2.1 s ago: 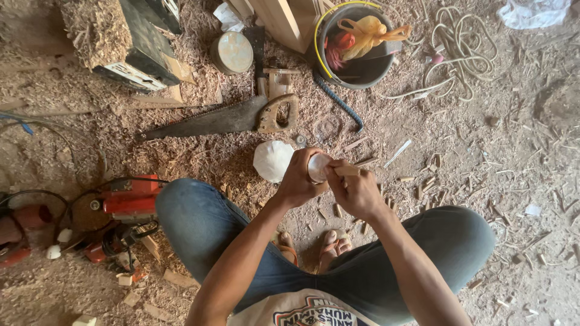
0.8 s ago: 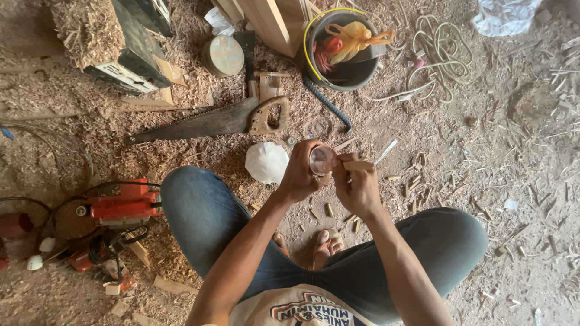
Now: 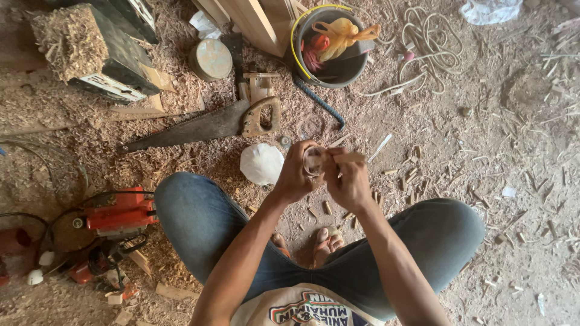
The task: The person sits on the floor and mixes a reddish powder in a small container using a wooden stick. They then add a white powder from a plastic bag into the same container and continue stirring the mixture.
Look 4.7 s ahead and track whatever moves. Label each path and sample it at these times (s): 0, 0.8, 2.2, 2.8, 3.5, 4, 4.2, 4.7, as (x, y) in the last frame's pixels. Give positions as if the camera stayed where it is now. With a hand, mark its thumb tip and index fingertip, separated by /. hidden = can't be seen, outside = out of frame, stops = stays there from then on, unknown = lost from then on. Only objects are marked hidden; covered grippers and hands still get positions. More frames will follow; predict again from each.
small round container: (314, 161) (315, 163) (294, 166) (293, 164) (267, 191) (263, 193) (265, 189) (268, 188)
wooden stirring stick: (344, 158) (333, 156) (316, 160) (307, 157) (269, 176) (264, 184) (269, 184) (274, 184)
left hand: (325, 172)/(316, 144) (326, 174)/(318, 145) (309, 179)/(294, 153) (308, 184)/(284, 160) (280, 222)/(248, 204) (269, 226)/(241, 208) (269, 224)/(244, 206) (266, 214)/(241, 201)
right hand: (331, 156)/(327, 157) (330, 153)/(324, 152) (324, 168)/(321, 164) (301, 174)/(299, 175) (259, 202)/(255, 213) (248, 215)/(249, 223) (253, 213)/(252, 220) (251, 211)/(247, 212)

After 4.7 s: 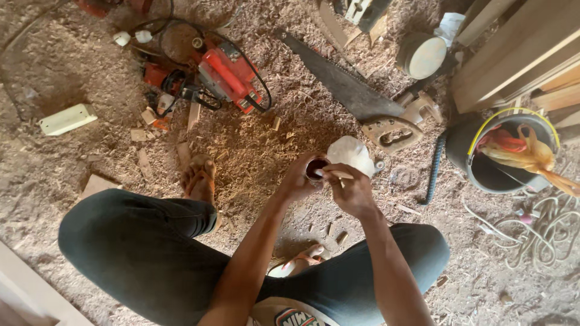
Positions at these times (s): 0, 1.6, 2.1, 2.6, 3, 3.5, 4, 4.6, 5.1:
small round container: (316, 170) (336, 160) stops
wooden stirring stick: (334, 174) (356, 165) stops
blue and white Fox glue pouch: hidden hidden hidden (318, 55) (289, 167) (290, 187) (290, 187) (275, 185) (285, 184)

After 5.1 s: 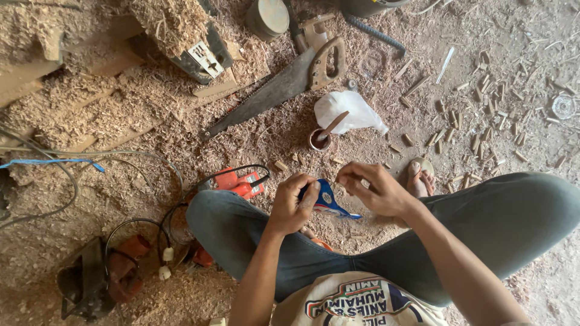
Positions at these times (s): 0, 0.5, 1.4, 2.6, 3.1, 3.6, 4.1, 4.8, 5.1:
blue and white Fox glue pouch: (326, 198) (329, 204) (297, 187) (331, 173) (336, 175) (342, 183) (339, 170) (330, 154) (326, 165)
left hand: (317, 185)/(316, 190) (320, 191)/(323, 190) (251, 169)/(260, 170) (329, 174)/(326, 166) (330, 173)/(332, 164) (334, 171)/(332, 167) (334, 152)/(338, 161) (328, 155)/(326, 159) (313, 149)/(321, 156)
right hand: (345, 183)/(337, 180) (327, 191)/(331, 188) (347, 177)/(324, 178) (340, 178)/(337, 175) (343, 172)/(340, 169) (344, 177)/(341, 169) (347, 172)/(350, 163) (336, 174)/(338, 170) (329, 179)/(332, 168)

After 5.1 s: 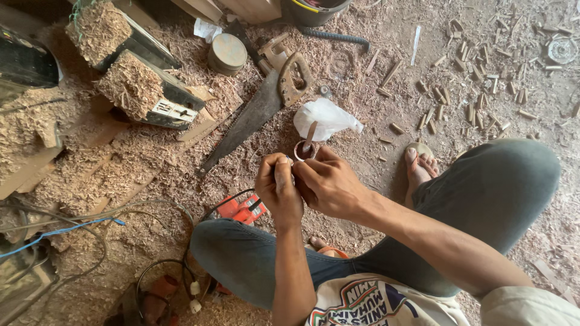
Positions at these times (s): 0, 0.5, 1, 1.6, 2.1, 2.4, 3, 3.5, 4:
wooden stirring stick: (310, 135) (310, 135) (310, 135) (310, 135) (310, 135) (310, 135) (310, 135) (332, 133) (337, 130)
blue and white Fox glue pouch: (294, 173) (304, 197) (317, 155) (339, 205) (313, 191) (307, 190) (320, 178) (334, 172) (328, 168)
small blue pouch corner scrap: hidden (181, 129) (201, 161) (217, 186) stops
left hand: (280, 160)/(289, 165) (183, 146)/(188, 145) (213, 179)/(210, 189) (335, 205)/(350, 190) (320, 192)/(327, 184) (322, 193)/(324, 184) (338, 180)/(330, 174) (353, 173)/(344, 173) (346, 179)/(331, 175)
right hand: (299, 186)/(297, 176) (298, 180)/(296, 177) (322, 166)/(318, 159) (305, 163)/(310, 162) (324, 195)/(331, 174) (320, 201)/(326, 178) (348, 122)/(351, 103) (338, 131)/(335, 130) (347, 127)/(342, 126)

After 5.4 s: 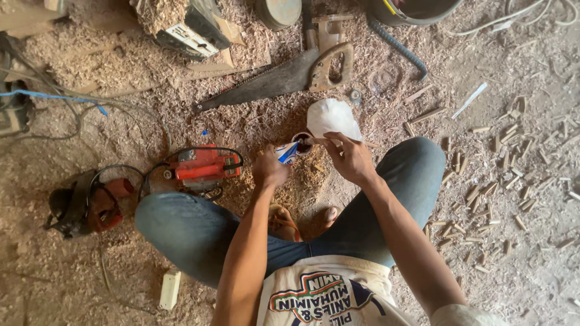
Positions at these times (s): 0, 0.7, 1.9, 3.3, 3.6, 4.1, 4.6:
left hand: (286, 165)/(276, 154) (274, 161)/(272, 146) (273, 156)/(271, 140) (271, 155)/(272, 142) stops

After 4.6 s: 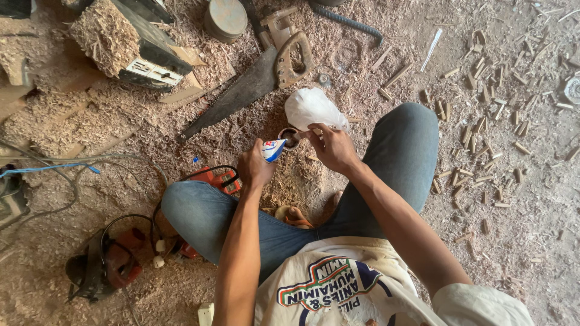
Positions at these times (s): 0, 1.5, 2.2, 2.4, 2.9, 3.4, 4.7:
small round container: (289, 138) (289, 138) (289, 138) (289, 138) (289, 138) (289, 138) (299, 145)
wooden stirring stick: (306, 134) (308, 133) (308, 134) (307, 133) (306, 139) (295, 146) (306, 144)
blue and white Fox glue pouch: (273, 149) (273, 148) (275, 149) (272, 150) (245, 145) (24, 39) (62, 43)
left hand: (265, 158)/(263, 146) (277, 158)/(267, 149) (277, 160)/(265, 148) (270, 165)/(261, 151) (243, 144)/(233, 134) (17, 38)/(1, 42) (302, 155)/(283, 129)
right hand: (311, 134)/(311, 127) (307, 134)/(308, 127) (306, 135)/(305, 129) (307, 135)/(305, 129) (306, 142)/(304, 136) (300, 150)/(299, 143) (307, 145)/(303, 143)

